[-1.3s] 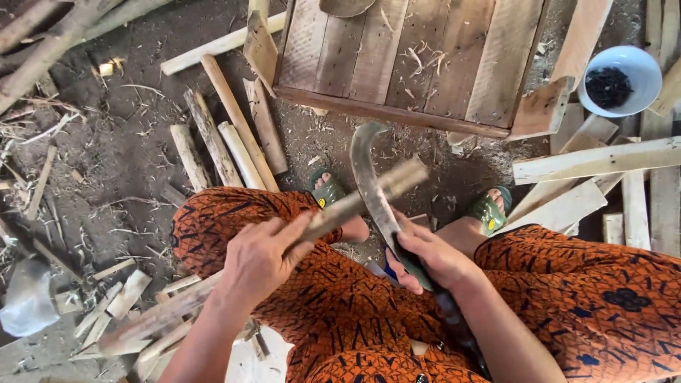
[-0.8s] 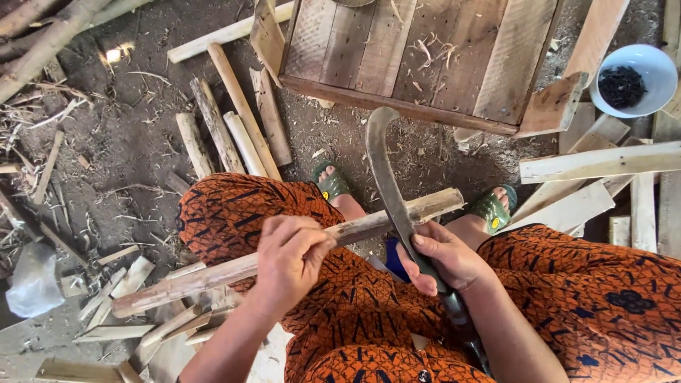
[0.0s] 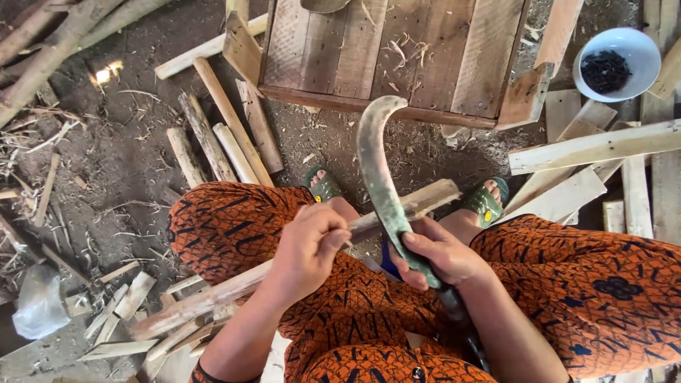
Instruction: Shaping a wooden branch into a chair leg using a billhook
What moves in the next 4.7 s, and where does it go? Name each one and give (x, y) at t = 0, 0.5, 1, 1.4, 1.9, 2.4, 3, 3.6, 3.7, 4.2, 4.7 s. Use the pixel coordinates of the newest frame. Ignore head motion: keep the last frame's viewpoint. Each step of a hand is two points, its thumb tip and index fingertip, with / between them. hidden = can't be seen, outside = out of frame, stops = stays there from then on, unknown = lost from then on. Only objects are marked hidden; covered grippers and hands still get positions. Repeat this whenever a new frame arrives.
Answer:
long peeled wooden branch: (296, 259) (310, 263) (314, 265) (279, 252) (273, 256) (267, 254) (260, 258) (274, 247) (271, 247) (270, 243) (254, 258)
curved billhook with dark handle: (400, 231) (401, 226) (404, 224) (394, 226) (423, 213) (354, 254) (450, 213) (393, 231) (424, 219) (416, 227) (416, 212)
left hand: (351, 228)/(345, 244) (306, 252)/(322, 231) (337, 270)/(348, 251) (308, 258)/(312, 233) (289, 268)/(295, 238) (290, 263)/(290, 242) (280, 269)/(287, 247) (294, 257)/(310, 225) (292, 256)/(306, 225) (287, 258)/(300, 222) (301, 255)/(332, 244)
right hand: (408, 233)/(383, 231) (408, 227)/(396, 234) (413, 229)/(399, 232) (387, 234)/(380, 235) (421, 207)/(410, 170) (359, 263)/(340, 217) (452, 223)/(431, 169) (386, 237)/(373, 203) (423, 218)/(406, 184) (419, 223)/(406, 190) (431, 229)/(423, 210)

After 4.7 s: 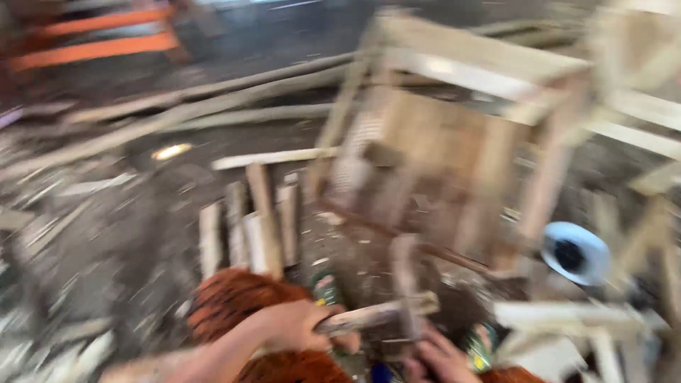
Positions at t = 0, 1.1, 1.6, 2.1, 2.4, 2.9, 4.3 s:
long peeled wooden branch: (277, 338) (287, 323) (302, 321) (298, 327) (290, 328) (281, 329) (191, 268)
curved billhook with dark handle: (413, 330) (355, 350) (364, 352) (387, 341) (370, 349) (416, 334) (435, 343)
left hand: (320, 345)/(349, 341) (324, 326)/(323, 327) (331, 332)/(322, 334) (343, 331)/(342, 325) (341, 331)/(329, 333) (327, 332)/(325, 319) (206, 277)/(200, 243)
right hand: (425, 350)/(419, 329) (364, 361)/(350, 360) (373, 364)/(364, 361) (392, 344)/(368, 327) (371, 339)/(354, 339) (418, 331)/(409, 319) (435, 354)/(425, 322)

